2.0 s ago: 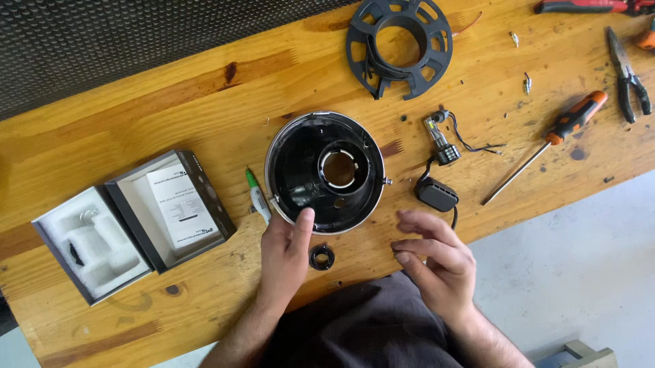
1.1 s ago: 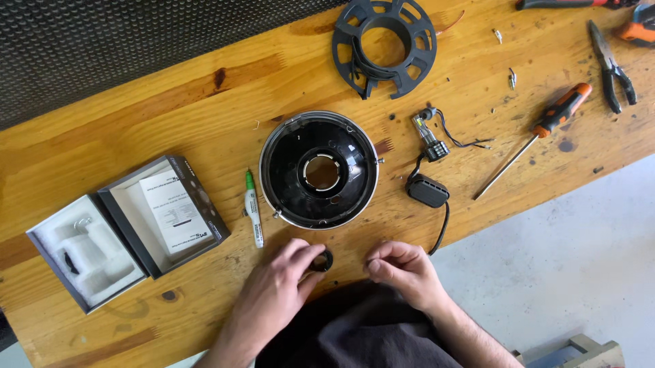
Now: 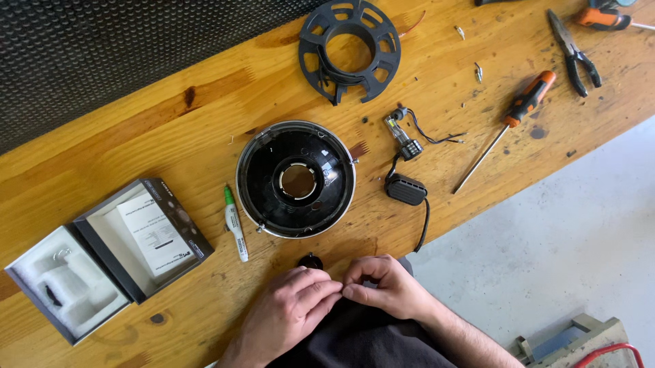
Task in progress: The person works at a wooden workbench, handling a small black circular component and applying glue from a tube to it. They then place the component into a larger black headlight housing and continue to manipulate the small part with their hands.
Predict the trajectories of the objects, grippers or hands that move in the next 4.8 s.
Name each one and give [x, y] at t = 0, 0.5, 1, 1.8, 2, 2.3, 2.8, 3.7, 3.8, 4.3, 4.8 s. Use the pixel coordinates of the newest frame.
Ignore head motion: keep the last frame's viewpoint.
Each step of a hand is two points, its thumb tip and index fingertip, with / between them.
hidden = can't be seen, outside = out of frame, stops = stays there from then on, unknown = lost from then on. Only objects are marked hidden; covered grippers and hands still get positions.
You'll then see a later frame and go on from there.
small black adapter ring: [310, 264] [310, 264] [309, 265] [328, 266] [332, 267] [335, 269] [335, 269] [335, 268] [336, 267] [349, 258] [407, 243]
tiny black plastic piece: hidden hidden [338, 274] [346, 274] [350, 272] [352, 272] [351, 274] [350, 274] [351, 273] [375, 264] hidden
left hand: [339, 295]/[342, 285] [338, 288]/[331, 286] [317, 278]/[301, 251] [331, 267]/[317, 260] [333, 271]/[318, 261] [336, 274]/[320, 263] [336, 272]/[323, 263] [337, 272]/[326, 262] [337, 271]/[326, 261] [348, 260]/[339, 250] [407, 246]/[398, 233]
right hand: [343, 290]/[349, 292] [341, 290]/[341, 291] [341, 279]/[343, 279] [351, 276]/[349, 278] [355, 275]/[351, 277] [356, 272]/[352, 278] [355, 276]/[354, 281] [353, 276]/[350, 286] [354, 275]/[351, 286] [379, 263]/[378, 266] [454, 211]/[450, 219]

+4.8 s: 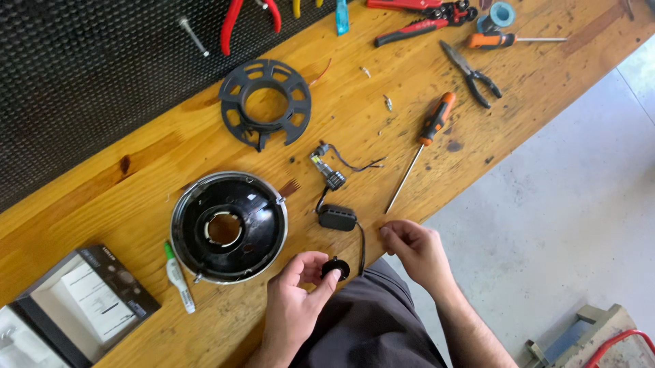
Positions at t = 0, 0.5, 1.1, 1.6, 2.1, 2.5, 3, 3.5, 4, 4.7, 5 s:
small black adapter ring: [335, 270] [379, 247] [406, 231] [400, 218] [398, 218] [399, 220] [399, 220] [399, 220] [399, 220] hidden hidden
tiny black plastic piece: hidden hidden hidden hidden hidden hidden hidden hidden [429, 182] [430, 198] [436, 197]
teal glue tube with white nozzle: [342, 16] [342, 16] [342, 16] [342, 16] [342, 16] [341, 1] [460, 107] [460, 174] [490, 175] [489, 181] [498, 179]
large orange and black flathead screwdriver: [425, 141] [425, 141] [425, 141] [425, 141] [400, 121] [391, 112] stops
left hand: [336, 273]/[328, 261] [383, 249]/[375, 239] [409, 232]/[400, 223] [404, 217]/[393, 210] [401, 220]/[390, 219] [395, 229]/[389, 231] [434, 199]/[430, 191] [418, 191]/[413, 199] [429, 184]/[427, 182] [427, 198]/[426, 198] [432, 196]/[433, 199]
right hand: [384, 231]/[383, 238] [407, 197]/[404, 199] [428, 192]/[437, 198] [435, 169]/[451, 172] [366, 41]/[368, 23] [344, 20]/[348, 27] [462, 121]/[458, 119] [466, 180]/[457, 173] [491, 175]/[487, 174] [488, 184]/[479, 181] [494, 181]/[487, 179]

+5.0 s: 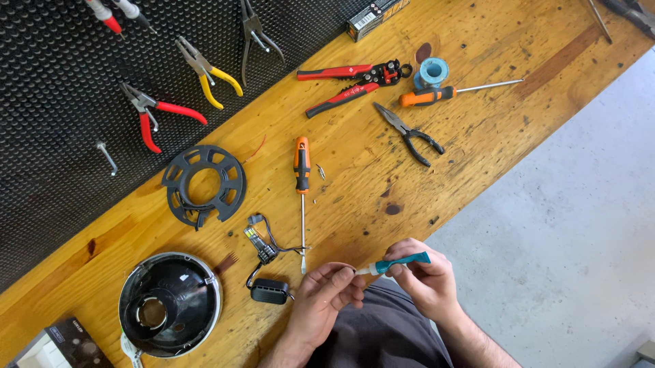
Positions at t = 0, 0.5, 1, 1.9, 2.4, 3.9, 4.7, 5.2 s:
teal glue tube with white nozzle: [396, 263] [396, 266] [395, 266] [394, 272] [393, 272] [442, 143] [436, 145] [436, 145]
left hand: [348, 272]/[353, 273] [349, 273]/[356, 277] [348, 271]/[354, 275] [349, 270]/[354, 275] [349, 270]/[354, 275] [346, 272]/[353, 279] [351, 275]/[359, 284] [353, 276]/[359, 288]
right hand: [391, 266]/[387, 261] [390, 267]/[387, 264] [391, 267]/[387, 264] [389, 270]/[385, 267] [389, 271]/[386, 267] [448, 139]/[440, 153] [364, 279]/[361, 274] [365, 278]/[362, 280]

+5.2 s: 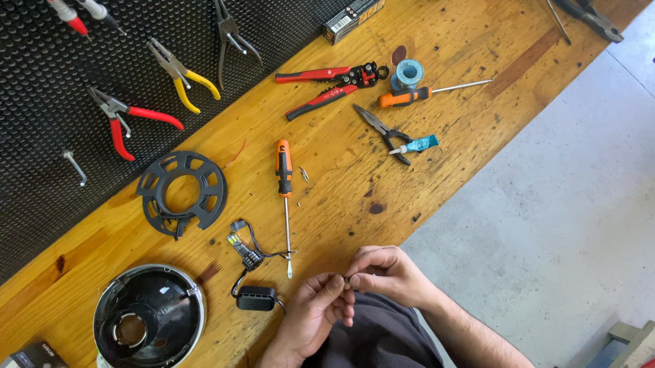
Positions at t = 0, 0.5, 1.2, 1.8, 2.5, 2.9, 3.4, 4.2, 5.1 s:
left hand: [340, 279]/[347, 290] [346, 283]/[351, 295] [329, 303]/[319, 279] [320, 289]/[312, 288] [325, 287]/[317, 275] [327, 290]/[320, 280] stops
right hand: [352, 280]/[349, 282] [351, 283]/[357, 284] [358, 270]/[363, 274] [352, 280]/[359, 284] [349, 282]/[353, 286] stops

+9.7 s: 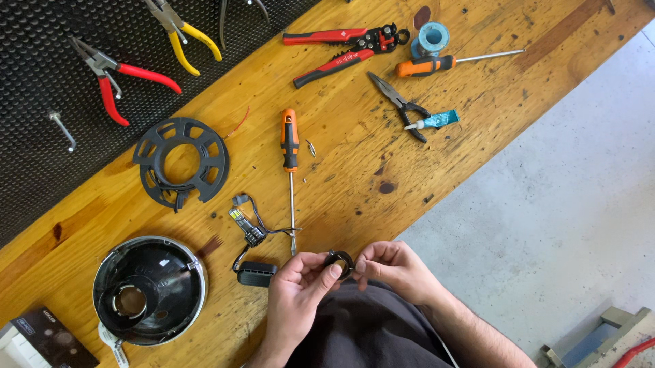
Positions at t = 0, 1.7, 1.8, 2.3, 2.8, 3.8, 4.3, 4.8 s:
small black adapter ring: [339, 265] [317, 259] [319, 262] [334, 267] [349, 261] [368, 251] stops
tiny black plastic piece: [354, 267] hidden hidden [352, 269] [364, 265] [375, 259] stops
left hand: [336, 270]/[332, 263] [316, 261]/[317, 255] [322, 263]/[314, 255] [330, 271]/[325, 263] [346, 265]/[343, 251] [368, 250]/[360, 235] [371, 258]/[368, 244] [367, 259]/[369, 247]
right hand: [357, 266]/[358, 272] [354, 264]/[353, 268] [355, 266]/[352, 270] [356, 267]/[354, 278] [366, 263]/[366, 272] [378, 258]/[374, 268] stops

